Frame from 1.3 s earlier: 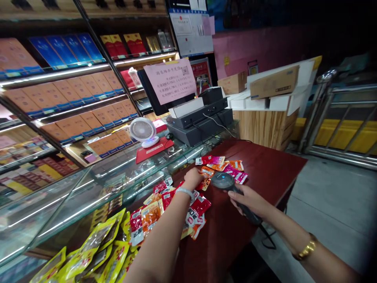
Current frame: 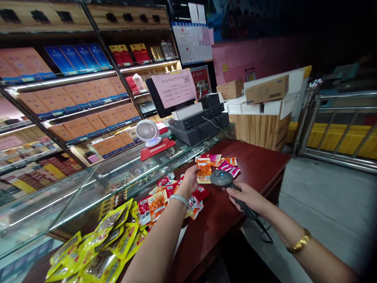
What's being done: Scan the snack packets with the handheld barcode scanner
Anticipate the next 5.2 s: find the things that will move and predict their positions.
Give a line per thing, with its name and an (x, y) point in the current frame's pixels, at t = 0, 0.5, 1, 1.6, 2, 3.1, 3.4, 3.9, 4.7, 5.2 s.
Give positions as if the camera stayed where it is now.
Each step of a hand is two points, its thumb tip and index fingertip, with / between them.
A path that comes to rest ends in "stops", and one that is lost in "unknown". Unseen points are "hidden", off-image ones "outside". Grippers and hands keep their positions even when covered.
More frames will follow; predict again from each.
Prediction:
handheld barcode scanner: (232, 188) (233, 187) (230, 179) (232, 178) (231, 185) (231, 177) (230, 185) (233, 183) (226, 192) (239, 193)
orange snack packet: (204, 169) (187, 185) hidden hidden hidden hidden hidden hidden hidden hidden
red snack packet: (203, 156) (203, 156) (203, 156) (208, 166) hidden hidden hidden hidden hidden hidden
magenta snack packet: (215, 158) (215, 158) (215, 158) (215, 158) (215, 158) (207, 165) (198, 178) (209, 183) stops
orange snack packet: (216, 164) (216, 164) (216, 164) (216, 164) (216, 164) (216, 164) (216, 164) (215, 163) (197, 175) hidden
left hand: (202, 168)/(206, 165) (188, 171)/(189, 168) (203, 158)/(201, 157) (206, 171)/(202, 166) (195, 177)/(192, 173) (204, 171)/(201, 166) (194, 181)/(192, 175) (210, 163)/(206, 163) (188, 173)/(187, 174) (213, 163)/(211, 165)
right hand: (227, 188)/(227, 192) (229, 187)/(229, 191) (228, 177)/(225, 182) (226, 180)/(229, 185) (226, 186)/(228, 191) (225, 179)/(228, 184) (224, 186)/(227, 191) (227, 184)/(229, 187) (220, 197)/(222, 198) (233, 196)/(234, 198)

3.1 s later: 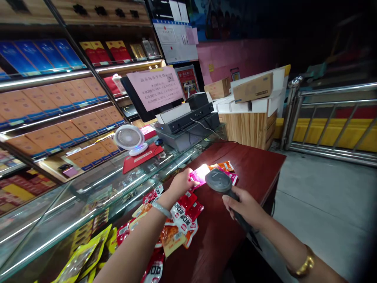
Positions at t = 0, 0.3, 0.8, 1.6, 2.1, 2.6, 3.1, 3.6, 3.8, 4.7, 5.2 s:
handheld barcode scanner: (228, 192) (228, 202) (230, 197) (224, 213) (240, 211) (239, 208) (230, 222) (245, 217) (250, 215) (237, 220) (242, 212)
magenta snack packet: (199, 175) (190, 192) (207, 193) stops
orange snack packet: (213, 167) (213, 167) (209, 171) (188, 190) hidden hidden hidden hidden hidden hidden hidden
magenta snack packet: (220, 174) (220, 174) (220, 174) (220, 174) (217, 172) (212, 174) (192, 195) hidden hidden hidden hidden
magenta snack packet: (233, 178) (233, 178) (233, 178) (233, 178) (233, 178) (233, 178) (233, 178) (233, 178) (227, 178) (189, 198) (189, 198)
left hand: (196, 182)/(193, 176) (186, 196)/(183, 188) (203, 170)/(198, 171) (178, 186)/(177, 188) (206, 171)/(204, 172) (204, 169)/(203, 171) (181, 185)/(180, 188) (217, 176)/(218, 169) (225, 183)/(222, 172) (186, 186)/(182, 184) (223, 173)/(217, 166)
right hand: (222, 196)/(226, 200) (221, 206)/(225, 209) (224, 200)/(226, 202) (218, 223)/(220, 220) (233, 216)/(234, 216) (232, 214)/(233, 215) (222, 230)/(223, 228) (239, 225)/(237, 222) (244, 221)/(243, 220) (232, 229)/(230, 226) (238, 219)/(234, 218)

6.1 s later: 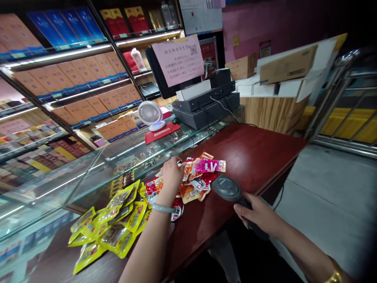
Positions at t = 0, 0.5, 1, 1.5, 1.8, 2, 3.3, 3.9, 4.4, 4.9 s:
handheld barcode scanner: (237, 199) (247, 195) (238, 191) (240, 190) (242, 190) (242, 190) (246, 186) (249, 186) (252, 180) (254, 180)
magenta snack packet: (219, 166) (219, 166) (219, 166) (219, 166) (219, 166) (219, 166) (219, 166) (223, 165) (224, 163) (229, 153)
magenta snack packet: (203, 166) (206, 165) (208, 156) (217, 154) (229, 147) stops
left hand: (184, 163)/(180, 161) (205, 170)/(199, 163) (203, 154)/(203, 153) (213, 156)/(211, 151) (207, 164)/(204, 153) (206, 167)/(198, 155) (216, 166)/(213, 154) (220, 169)/(216, 164) (218, 167)/(216, 162) (215, 152)/(209, 146)
right hand: (232, 206)/(232, 205) (243, 201)/(246, 204) (233, 197)/(236, 199) (235, 194)/(239, 199) (237, 193)/(241, 199) (237, 193)/(241, 198) (240, 190)/(242, 193) (243, 189)/(243, 191) (246, 182)/(249, 189) (249, 182)/(251, 189)

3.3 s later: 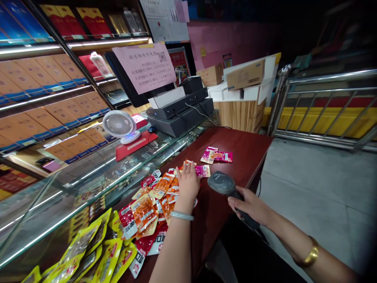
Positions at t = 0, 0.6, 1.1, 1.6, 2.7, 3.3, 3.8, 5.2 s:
handheld barcode scanner: (232, 193) (235, 192) (236, 186) (238, 185) (231, 177) (229, 186) (230, 174) (221, 191)
magenta snack packet: (203, 171) (207, 172) (208, 170) (211, 159) hidden hidden hidden hidden
orange snack packet: (188, 165) (188, 165) (188, 165) hidden (210, 155) (204, 158) stops
red snack packet: hidden hidden hidden hidden hidden (193, 171) (200, 173) (213, 163)
left hand: (200, 175)/(195, 163) (204, 178)/(200, 173) (203, 176)/(200, 170) (198, 160)/(190, 154) (200, 148)/(198, 146) (192, 173)/(189, 167) (202, 165)/(200, 159) (179, 190)/(175, 181)
right hand: (227, 199)/(229, 201) (230, 198)/(229, 198) (231, 189)/(235, 196) (234, 188)/(237, 194) (227, 179)/(229, 183) (225, 190)/(227, 192) (226, 176)/(226, 180) (219, 199)/(221, 200)

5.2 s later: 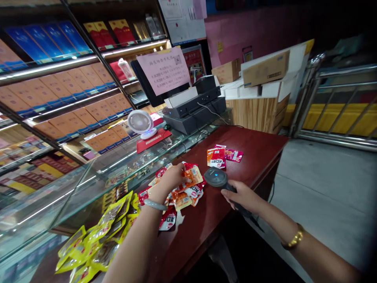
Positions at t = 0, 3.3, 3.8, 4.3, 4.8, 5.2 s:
handheld barcode scanner: (224, 185) (217, 189) (219, 186) (223, 184) stops
orange snack packet: (193, 175) (212, 154) stops
left hand: (187, 181)/(184, 173) (157, 271)/(167, 257) (201, 186)/(188, 181) (198, 182)/(188, 177) (194, 179)/(189, 167) (203, 182)/(191, 169)
right hand: (221, 191)/(224, 193) (215, 184)/(210, 188) (217, 182)/(214, 189) (221, 180)/(217, 186) (222, 181)/(217, 185) (224, 180)/(218, 183)

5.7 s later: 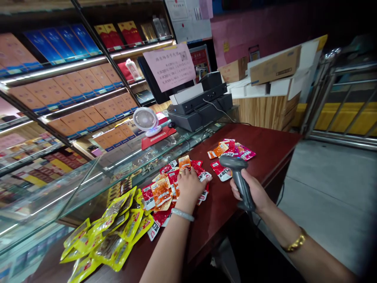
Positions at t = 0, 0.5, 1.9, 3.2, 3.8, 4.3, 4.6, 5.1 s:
handheld barcode scanner: (239, 176) (235, 175) (228, 167) (215, 152) (226, 162) (206, 159) (212, 150) (210, 150)
orange snack packet: (184, 163) (184, 163) (182, 159) (195, 157) (208, 155) stops
left hand: (208, 177)/(193, 169) (209, 178)/(194, 177) (199, 170)/(188, 165) (194, 166)/(188, 163) (196, 164)/(189, 163) (196, 167)/(190, 162) (190, 167)/(187, 163) (183, 160)/(182, 162)
right hand: (241, 169)/(232, 177) (237, 169)/(228, 175) (222, 164)/(226, 170) (209, 153)/(217, 160) (220, 161)/(226, 167) (202, 153)/(203, 162) (207, 150)/(211, 156) (205, 153)/(208, 155)

